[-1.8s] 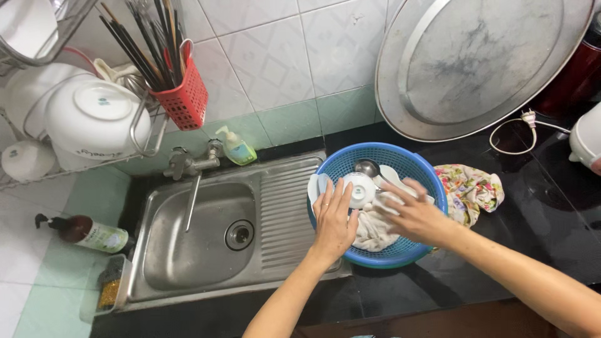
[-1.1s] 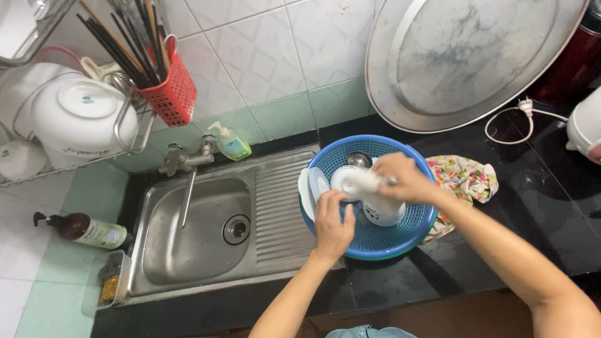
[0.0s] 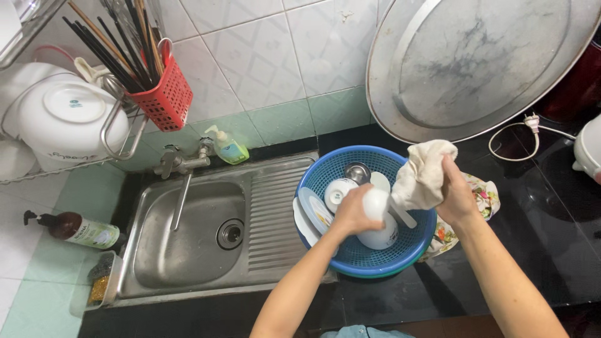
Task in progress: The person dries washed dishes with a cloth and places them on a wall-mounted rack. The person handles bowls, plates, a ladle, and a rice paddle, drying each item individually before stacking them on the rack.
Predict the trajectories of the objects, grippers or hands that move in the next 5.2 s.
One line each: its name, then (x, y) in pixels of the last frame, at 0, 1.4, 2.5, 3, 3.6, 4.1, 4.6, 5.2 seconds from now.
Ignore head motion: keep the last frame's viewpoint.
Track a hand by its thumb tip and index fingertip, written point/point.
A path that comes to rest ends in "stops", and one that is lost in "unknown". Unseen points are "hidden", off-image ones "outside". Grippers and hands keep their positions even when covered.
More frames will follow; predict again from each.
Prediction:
white drying cloth: (421, 175) (374, 185) (368, 194) (355, 197) (362, 199) (363, 202) (396, 167) (379, 182)
small white bowl with lettering: (376, 204) (363, 188) (359, 192) (355, 183) (357, 187) (362, 208) (339, 178) (354, 184)
left hand: (384, 227)/(373, 184) (364, 212)/(356, 174) (367, 217)/(355, 195) (357, 214)/(342, 203) (349, 210)/(350, 198) (341, 213)/(337, 214) (344, 201)/(340, 185) (350, 198)/(356, 185)
right hand: (444, 159)/(423, 154) (374, 211)/(385, 194) (362, 220)/(368, 197) (356, 228)/(352, 202) (361, 217)/(362, 192) (394, 243)/(369, 217) (404, 173)/(410, 162) (351, 149)/(341, 158)

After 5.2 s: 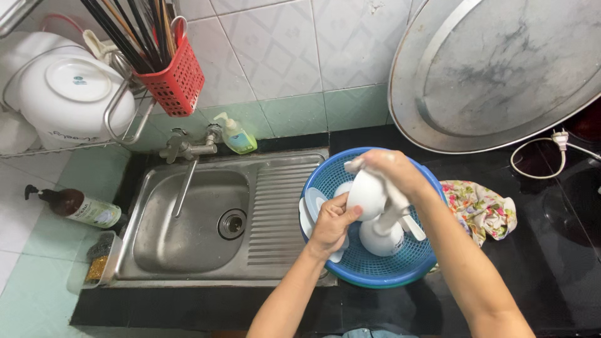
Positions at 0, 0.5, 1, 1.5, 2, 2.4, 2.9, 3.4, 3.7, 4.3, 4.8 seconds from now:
white drying cloth: (393, 195) (382, 203) (377, 215) (404, 186) (384, 195) (389, 227) (364, 253) stops
small white bowl with lettering: (366, 195) (360, 174) (366, 192) (364, 195) (351, 198) (339, 184) (315, 190) (265, 189) (237, 186) (49, 162) outside
left hand: (360, 209)/(368, 196) (348, 189)/(354, 172) (360, 208)/(377, 192) (353, 208)/(361, 193) (334, 206)/(344, 194) (337, 213)/(337, 200) (318, 214)/(319, 200) (248, 204)/(257, 185) (217, 205)/(226, 186) (96, 210)/outside outside
right hand: (366, 158)/(354, 166) (392, 207)/(392, 173) (350, 183)/(351, 166) (421, 159)/(426, 149) (388, 210)/(374, 197) (386, 224)/(379, 196) (338, 233)/(353, 189) (282, 215)/(292, 182) (256, 212)/(253, 180) (98, 187)/(47, 172) outside

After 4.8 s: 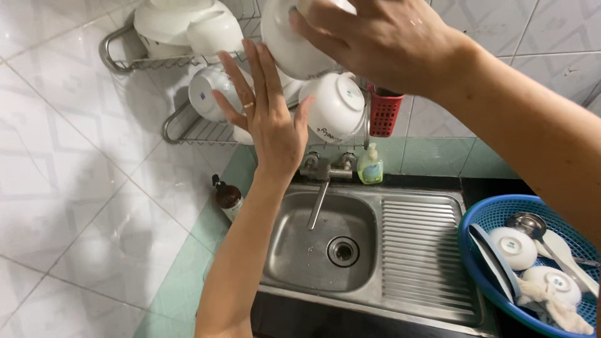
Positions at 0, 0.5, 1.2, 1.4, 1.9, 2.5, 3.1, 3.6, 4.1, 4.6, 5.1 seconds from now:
white drying cloth: (554, 304) (554, 304) (554, 304) (554, 304) (554, 304) (554, 304) (554, 304) (554, 304) (536, 307) (551, 256) (521, 251)
small white bowl with lettering: (302, 36) (287, 10) (292, 12) (299, 12) (306, 8) (307, 8) (307, 8) (307, 8) hidden hidden hidden
small white bowl with printed motif: (512, 248) (512, 248) (512, 248) (512, 248) (512, 248) (512, 248) (512, 248) (512, 248) (512, 248) (503, 239) (498, 231)
left hand: (314, 93)/(260, 51) (317, 69)/(261, 12) (322, 40)/(272, 0) (321, 35)/outside (328, 34)/outside (328, 32)/outside (469, 178)/(464, 138) (535, 255)/(534, 227) (553, 269)/(556, 248) (522, 256)/(498, 223) (515, 260)/(495, 219)
right hand: (335, 46)/(314, 22) outside (307, 47)/(284, 9) (310, 36)/(277, 5) (332, 78)/(325, 23) (340, 92)/(331, 27) (488, 197)/(488, 170) (569, 254)/(560, 233) (532, 307)/(528, 276) (556, 256)/(547, 241) (524, 241)/(519, 243)

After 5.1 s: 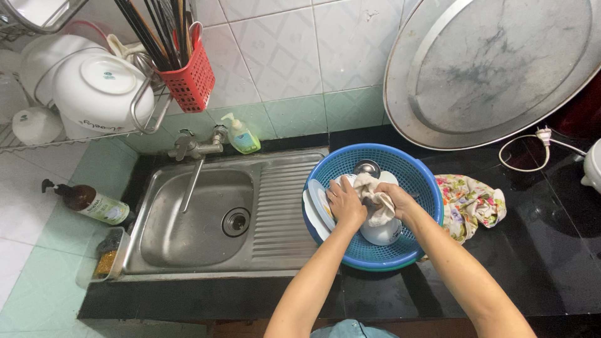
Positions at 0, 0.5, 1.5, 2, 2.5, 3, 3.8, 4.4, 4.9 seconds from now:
white drying cloth: (376, 199) (400, 164) (386, 173) (382, 194) (365, 209) (383, 195) (383, 192) (382, 190) (366, 174)
small white bowl with printed motif: (346, 186) (347, 173) (367, 199) (365, 182) (367, 193) (370, 187) (375, 178) (364, 195) (362, 187)
left hand: (362, 209)/(341, 176) (366, 188)/(337, 161) (348, 181)/(367, 179) (351, 183)/(354, 167) (349, 182)/(365, 179) (363, 219)/(361, 182) (359, 205)/(359, 188) (354, 222)/(351, 211) (363, 198)/(362, 186)
right hand: (375, 190)/(372, 192) (401, 167)/(405, 149) (389, 197)/(369, 189) (361, 217)/(354, 189) (380, 215)/(365, 206) (387, 221)/(384, 201) (393, 204)/(384, 186) (405, 185)/(384, 172) (366, 201)/(362, 180)

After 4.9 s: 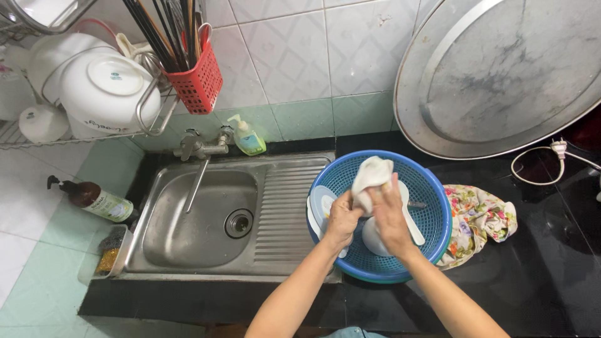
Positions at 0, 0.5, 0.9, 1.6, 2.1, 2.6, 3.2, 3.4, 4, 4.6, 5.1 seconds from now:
white drying cloth: (373, 180) (374, 172) (382, 184) (381, 169) (387, 190) (406, 173) (368, 205) (376, 225) (389, 233) (386, 226) (385, 231)
small white bowl with printed motif: (368, 192) (371, 191) (367, 190) (376, 198) (357, 188) (360, 188) (361, 192) (364, 197) (379, 206) (377, 199) (375, 204)
left hand: (368, 204)/(368, 192) (361, 197)/(362, 188) (359, 186)/(362, 176) (375, 211)/(374, 196) (350, 198)/(351, 187) (352, 212)/(365, 207) (354, 219)/(363, 219) (353, 221)/(358, 226) (368, 240)/(374, 230) (370, 223)/(371, 220) (368, 233)/(370, 230)
right hand: (372, 209)/(369, 187) (396, 166)/(375, 163) (368, 212)/(372, 190) (394, 164)/(389, 160) (379, 205)/(377, 189) (420, 183)/(413, 154) (372, 219)/(368, 189) (377, 246)/(366, 210) (392, 237)/(384, 222) (394, 226)/(382, 213) (400, 231)/(383, 224)

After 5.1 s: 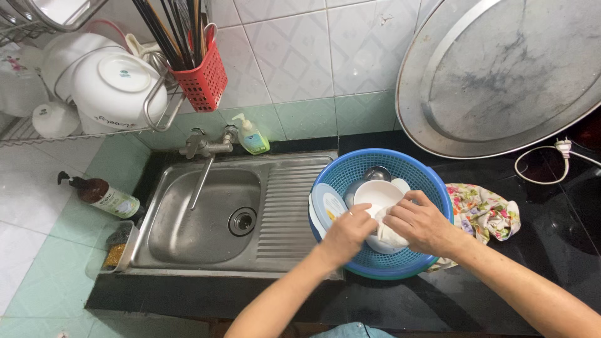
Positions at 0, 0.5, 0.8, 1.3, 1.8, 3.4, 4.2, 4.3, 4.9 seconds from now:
white drying cloth: (387, 228) (389, 193) (357, 235) (368, 245) stops
small white bowl with printed motif: (377, 202) (345, 195) (310, 187) (269, 169) (160, 153) outside outside outside outside
left hand: (370, 230)/(372, 227) (336, 217)/(337, 204) (303, 197)/(307, 188) (262, 180)/(270, 167) (152, 169)/(169, 155) outside (14, 11)/outside (34, 19)/outside (82, 105)/(45, 61)
right hand: (402, 228)/(385, 221) (391, 202)/(385, 181) (372, 241)/(354, 224) (302, 202)/(302, 157) (202, 174)/(189, 153) outside (74, 72)/(26, 34) (76, 76)/(33, 41) (130, 131)/(86, 96)

